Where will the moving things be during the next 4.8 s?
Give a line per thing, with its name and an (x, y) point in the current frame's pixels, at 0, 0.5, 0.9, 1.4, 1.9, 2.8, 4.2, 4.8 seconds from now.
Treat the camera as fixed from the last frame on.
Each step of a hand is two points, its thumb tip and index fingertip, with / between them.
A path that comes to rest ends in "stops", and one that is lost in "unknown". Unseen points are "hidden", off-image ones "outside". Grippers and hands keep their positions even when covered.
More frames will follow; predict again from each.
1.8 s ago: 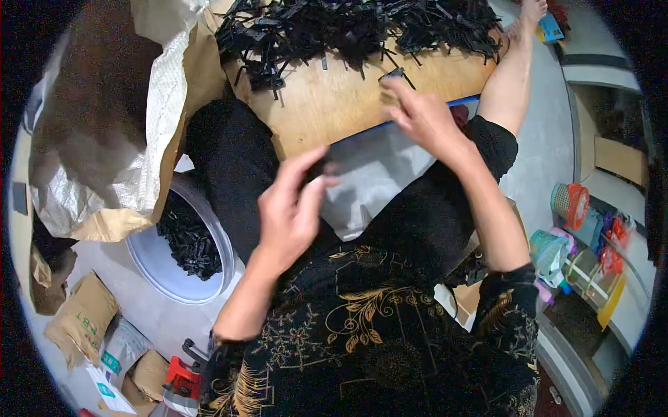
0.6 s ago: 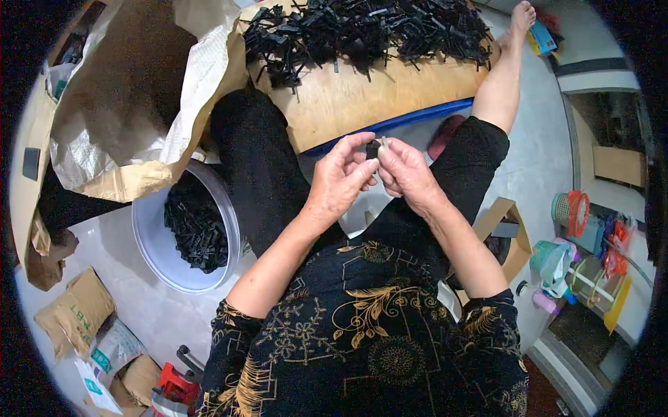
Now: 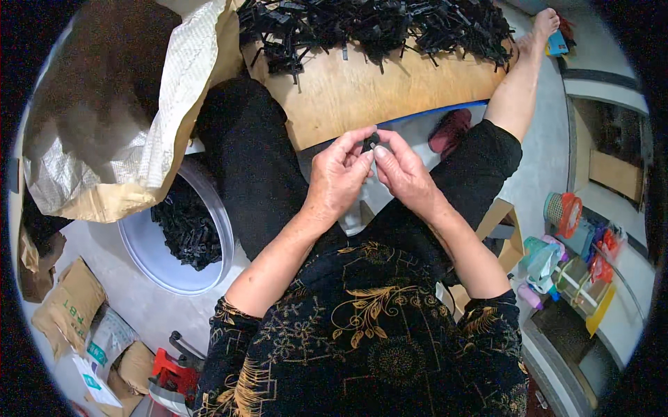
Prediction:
black plastic clip: (371, 142) (362, 141) (354, 141) (384, 165) (371, 152) (363, 161) (356, 175) hidden
thin metal pick tool: (373, 147) (367, 139) (397, 143) (404, 151) (381, 158) hidden hidden hidden
left hand: (371, 156)/(372, 135) (361, 150)/(365, 131) (353, 144)/(350, 122) (386, 177)/(388, 147) (379, 164)/(376, 146) (363, 135)/(361, 145) (372, 135)/(372, 118) (381, 147)/(372, 128)
right hand: (377, 150)/(368, 136) (370, 141)/(357, 138) (387, 154)/(379, 149) (395, 164)/(392, 165) (384, 161)/(380, 170) (440, 67)/(450, 63) (398, 155)/(403, 167) (398, 159)/(395, 157)

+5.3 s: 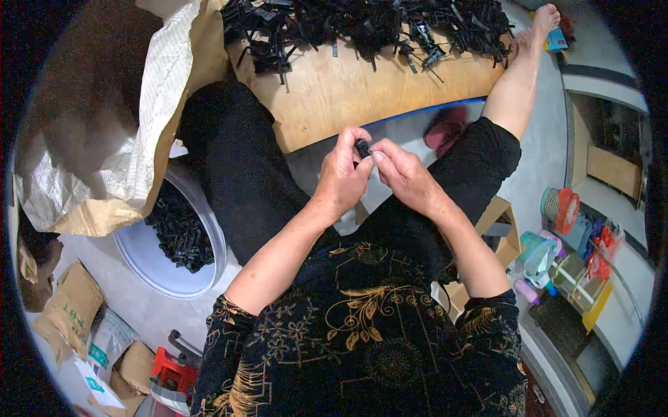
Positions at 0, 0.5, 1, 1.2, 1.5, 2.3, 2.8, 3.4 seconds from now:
black plastic clip: hidden hidden (340, 185) (351, 202) (354, 212) hidden hidden hidden
black plastic clip: (362, 148) (359, 146) (355, 150) (377, 171) (383, 173) (365, 147) (356, 150) hidden
thin metal pick tool: hidden hidden (399, 146) (401, 153) (401, 158) (369, 149) (358, 148) hidden
left hand: (373, 158)/(366, 139) (361, 153)/(359, 137) (356, 150)/(360, 129) (379, 170)/(386, 147) (388, 184)/(391, 155) (368, 161)/(369, 134) (355, 159)/(356, 133) (175, 225)/(169, 203)
right hand: (376, 155)/(373, 155) (368, 150)/(364, 153) (386, 154)/(379, 148) (397, 160)/(386, 153) (390, 170)/(380, 166) (373, 151)/(361, 138) (360, 151)/(351, 142) (429, 72)/(439, 68)

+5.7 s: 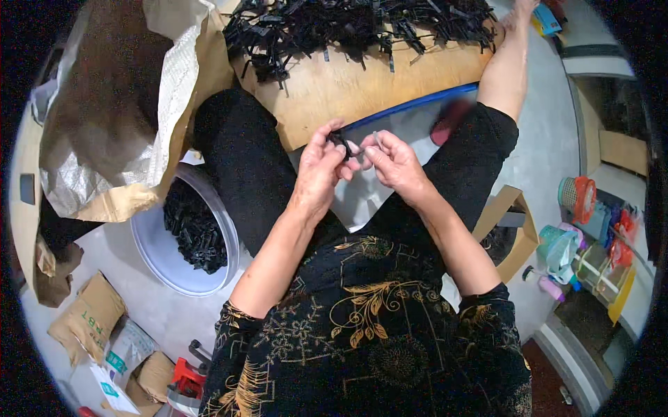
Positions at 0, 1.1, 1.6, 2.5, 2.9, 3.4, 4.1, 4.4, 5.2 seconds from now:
black plastic clip: (340, 144) (369, 161) (359, 143) (356, 171) (353, 173) hidden hidden hidden hidden
black plastic clip: hidden hidden hidden hidden (400, 34) (382, 59) (363, 140) (363, 141) (353, 126)
thin metal pick tool: (376, 139) (380, 144) (363, 147) hidden hidden hidden hidden (373, 144) (388, 138)
left hand: (342, 145)/(341, 124) (373, 174)/(373, 146) (363, 158)/(363, 135) (357, 145)/(360, 154) (356, 149)/(358, 154) (364, 139)/(351, 118) (375, 152)/(366, 128) (378, 150)/(367, 137) (364, 137)/(356, 120)
right hand: (368, 148)/(363, 148) (375, 150)/(368, 157) (368, 148)/(357, 141) (407, 52)/(407, 43) (410, 53)/(401, 45) (396, 68)/(390, 76) (376, 135)/(372, 143) (377, 142)/(376, 151) (380, 133)/(373, 137)

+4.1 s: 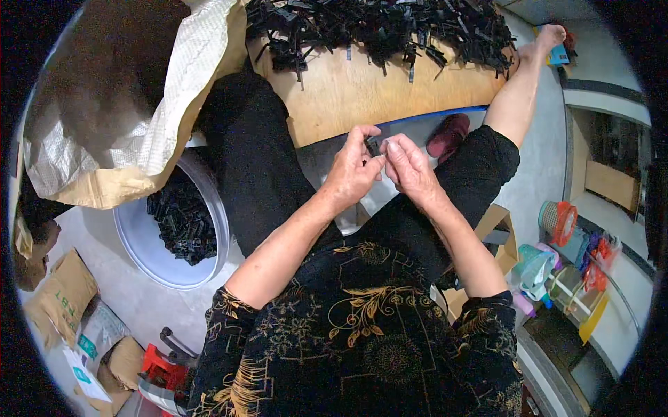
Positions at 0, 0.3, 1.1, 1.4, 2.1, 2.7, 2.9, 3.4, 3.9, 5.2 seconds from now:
black plastic clip: (373, 146) (373, 147) (366, 131) (368, 142) (382, 158) (380, 147) (372, 147) hidden hidden hidden
black plastic clip: (436, 56) (436, 56) (436, 56) (436, 56) (436, 56) (436, 56) (436, 56) (436, 56) (423, 79) (368, 152)
thin metal pick tool: hidden (383, 152) (401, 149) (409, 147) (402, 147) hidden hidden hidden hidden (376, 156)
left hand: (383, 160)/(377, 134) (386, 158)/(376, 144) (376, 143)/(371, 126) (370, 142)/(373, 121) (383, 170)/(389, 148) (380, 157)/(384, 136) (371, 154)/(376, 131) (193, 196)/(186, 171) (329, 186)/(314, 144) (379, 164)/(370, 149)
right hand: (389, 144)/(383, 151) (388, 150)/(384, 158) (392, 142)/(382, 145) (398, 152)/(390, 151) (394, 150)/(384, 154) (388, 149)/(377, 145) (383, 145)/(373, 140) (438, 83)/(435, 68) (436, 86)/(428, 91) (381, 157)/(382, 166)

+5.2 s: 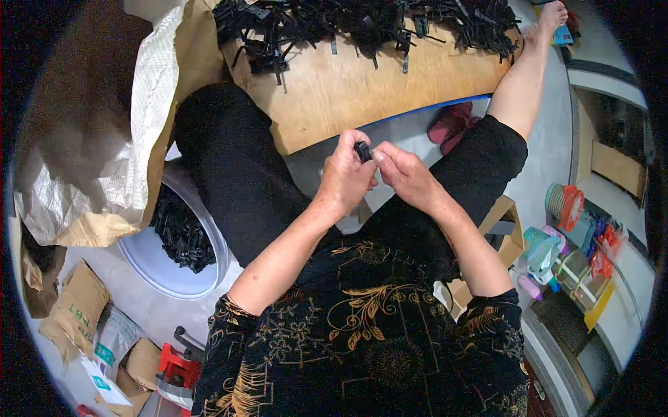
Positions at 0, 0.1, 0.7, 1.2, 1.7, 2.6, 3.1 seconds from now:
black plastic clip: (362, 151) (362, 154) (351, 140) (382, 176) (376, 165) (366, 153) (378, 155)
thin metal pick tool: (372, 154) (371, 155) (384, 153) (397, 150) (392, 148) hidden hidden
left hand: (376, 162)/(366, 146) (371, 163)/(364, 147) (354, 140)/(352, 124) (380, 173)/(393, 151) (379, 174)/(384, 147) (368, 160)/(373, 136) (381, 159)/(385, 149)
right hand: (377, 155)/(379, 164) (374, 157)/(378, 166) (381, 144)/(374, 144) (389, 162)/(379, 159) (382, 151)/(373, 152) (371, 154)/(364, 152) (431, 43)/(434, 36)

